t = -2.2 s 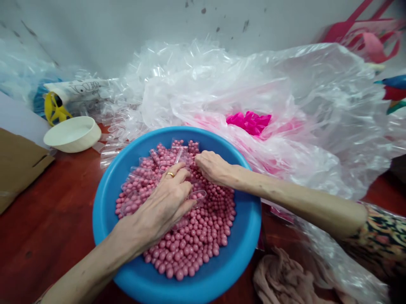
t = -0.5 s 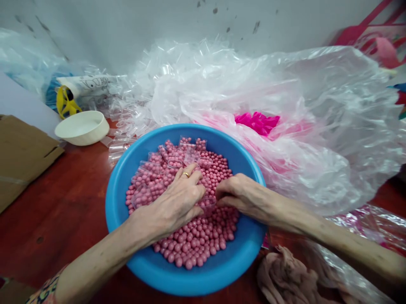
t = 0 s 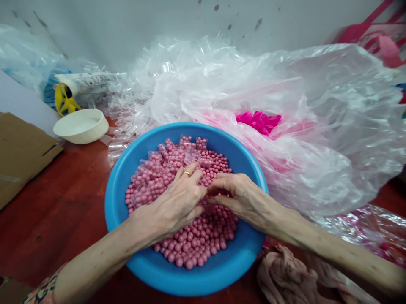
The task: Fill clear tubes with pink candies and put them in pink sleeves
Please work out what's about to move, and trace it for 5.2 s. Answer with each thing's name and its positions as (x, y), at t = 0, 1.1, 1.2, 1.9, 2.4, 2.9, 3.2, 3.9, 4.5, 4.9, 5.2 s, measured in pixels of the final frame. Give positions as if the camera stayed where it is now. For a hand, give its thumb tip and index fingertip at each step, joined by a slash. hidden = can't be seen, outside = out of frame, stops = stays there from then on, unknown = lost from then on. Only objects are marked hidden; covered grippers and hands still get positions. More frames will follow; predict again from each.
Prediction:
clear plastic tube: (208, 202) (207, 212) (205, 209) (220, 186) (204, 167) hidden hidden hidden hidden hidden hidden
clear plastic tube: hidden hidden hidden hidden hidden hidden hidden hidden (197, 216) (194, 220) (191, 223)
left hand: (198, 206)/(205, 200) (191, 197)/(200, 196) (191, 196)/(200, 196) (190, 195)/(200, 195) (194, 193)/(197, 200) (168, 168)/(174, 168) (167, 168)/(175, 170) (194, 155)/(193, 157) (196, 152)/(194, 153) (196, 145)/(193, 148) (191, 152)/(189, 154)
right hand: (211, 198)/(207, 202) (211, 207)/(219, 216) (209, 208)/(221, 216) (221, 184)/(225, 189) (210, 175)/(204, 176) (217, 160)/(210, 159) (199, 156)/(192, 157) (214, 206)/(216, 216) (202, 233)/(211, 234) (197, 241)/(193, 245) (196, 232)/(197, 239)

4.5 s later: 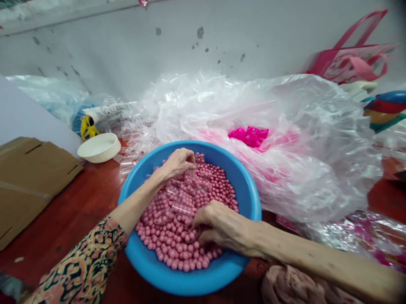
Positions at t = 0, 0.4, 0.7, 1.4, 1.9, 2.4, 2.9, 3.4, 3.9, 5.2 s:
clear plastic tube: (196, 225) (193, 229) (191, 232) (194, 237) (204, 160) (191, 163) (188, 164) hidden hidden hidden
clear plastic tube: (190, 171) (190, 166) (186, 172) (180, 178) (175, 169) (172, 169) (172, 170) (184, 176) (205, 210) (195, 227)
left hand: (194, 166)/(193, 167) (192, 160)/(191, 162) (188, 166)/(186, 168) (177, 173)/(174, 174) (170, 167)/(168, 169) (167, 165)/(166, 167) (167, 166)/(166, 168) (181, 176)/(179, 177) (173, 170)/(175, 175) (176, 174)/(180, 178)
right hand: (200, 241)/(208, 242) (196, 250)/(192, 253) (195, 240)/(196, 247) (193, 246)/(197, 243) (203, 164)/(205, 165) (196, 170)/(196, 168) (198, 173)/(192, 173) (179, 183)/(185, 188) (215, 221)/(210, 229) (195, 242)/(210, 235)

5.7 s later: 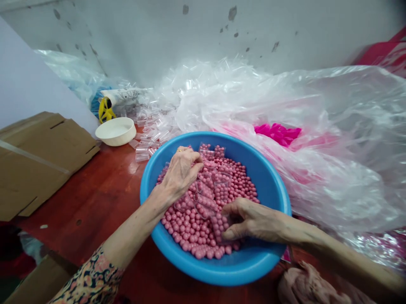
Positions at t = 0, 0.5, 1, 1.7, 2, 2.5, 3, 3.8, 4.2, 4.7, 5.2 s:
clear plastic tube: (219, 224) (230, 161) (214, 155) (206, 153) (208, 154) (211, 156) (211, 156) hidden hidden hidden hidden
beige cloth: (308, 286) (308, 286) (308, 286) (308, 286) (308, 286) (308, 286) (308, 286) (308, 286) (308, 286) (326, 279) (333, 259)
left hand: (200, 163)/(202, 170) (199, 163)/(201, 168) (198, 163)/(200, 167) (198, 163)/(199, 165) (198, 162)/(199, 166) (192, 162)/(194, 163) (191, 158)/(193, 165) (187, 154)/(188, 158) outside (331, 283)/(344, 286) (345, 299)/(361, 295)
right hand: (222, 239)/(233, 236) (227, 168)/(230, 171) (218, 159)/(221, 162) (217, 156)/(208, 154) unknown

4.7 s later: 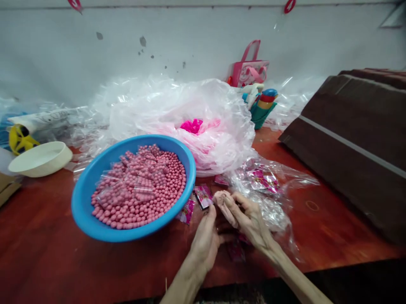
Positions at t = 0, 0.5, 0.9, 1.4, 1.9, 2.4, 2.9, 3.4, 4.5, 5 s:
beige cloth: (227, 207) (228, 193) (229, 201) (237, 208) stops
pink printed sleeve: (236, 251) (236, 251) (236, 244) (237, 241) (237, 252) (229, 238) (228, 232) (235, 245) hidden hidden
left hand: (215, 204)/(227, 203) (221, 208)/(229, 203) (240, 259)/(242, 247) (234, 241)/(239, 243) (233, 246)/(228, 246) (223, 235)/(216, 236) (216, 233)/(213, 235) (245, 247)/(241, 248) (247, 253)/(249, 248) (247, 257)/(250, 252)
right hand: (225, 199)/(228, 212) (227, 186)/(220, 193) (232, 195)/(228, 201) (240, 241)/(236, 233) (232, 235)/(234, 244) (240, 223)/(236, 223) (249, 219)/(241, 220) (234, 233)/(225, 231) (355, 284)/(340, 284) unknown

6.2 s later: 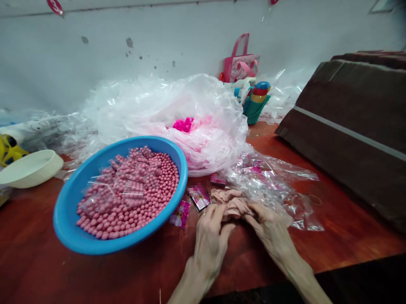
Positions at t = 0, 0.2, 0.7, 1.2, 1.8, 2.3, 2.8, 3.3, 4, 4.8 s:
pink printed sleeve: (181, 214) (182, 211) (184, 228) (188, 227) (185, 233) (191, 234) (180, 232) (192, 231) (182, 243) (191, 238)
left hand: (227, 221)/(230, 205) (187, 230)/(187, 215) (179, 245)/(181, 231) (181, 234)/(185, 236) (184, 234)/(185, 229) (178, 219)/(182, 238) unknown
right hand: (248, 210)/(242, 208) (243, 217)/(232, 197) (193, 224)/(184, 220) (195, 226)/(189, 213) (192, 226)/(196, 230) (195, 231)/(191, 234) (188, 241)/(184, 250) (197, 216)/(201, 231) (188, 224)/(191, 219) (200, 197)/(207, 211)

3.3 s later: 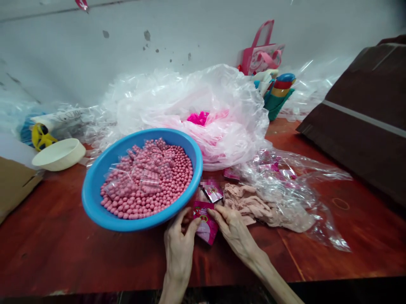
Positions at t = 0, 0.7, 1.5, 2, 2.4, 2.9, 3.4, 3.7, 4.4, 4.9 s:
pink printed sleeve: (205, 221) (195, 231) (204, 228) (178, 232) (197, 231) (199, 224) (205, 228) (206, 235) (131, 207) (86, 189)
pink printed sleeve: hidden (193, 211) (193, 211) (201, 227) (193, 214) stops
left hand: (198, 217)/(193, 210) (187, 220)/(186, 224) (199, 223)/(200, 228) (176, 233)/(172, 234) (196, 226)/(193, 234) (194, 227)/(192, 227) (209, 223)/(211, 230) (211, 218)/(205, 231) (132, 194)/(130, 199) (84, 180)/(86, 183)
right hand: (210, 208)/(214, 223) (200, 215)/(203, 211) (215, 189)/(220, 204) (206, 209)/(218, 224) (209, 209)/(201, 201) (215, 218)/(208, 211) (208, 230)/(216, 248) (212, 246)/(211, 236) (156, 190)/(177, 212) (154, 183)/(155, 184)

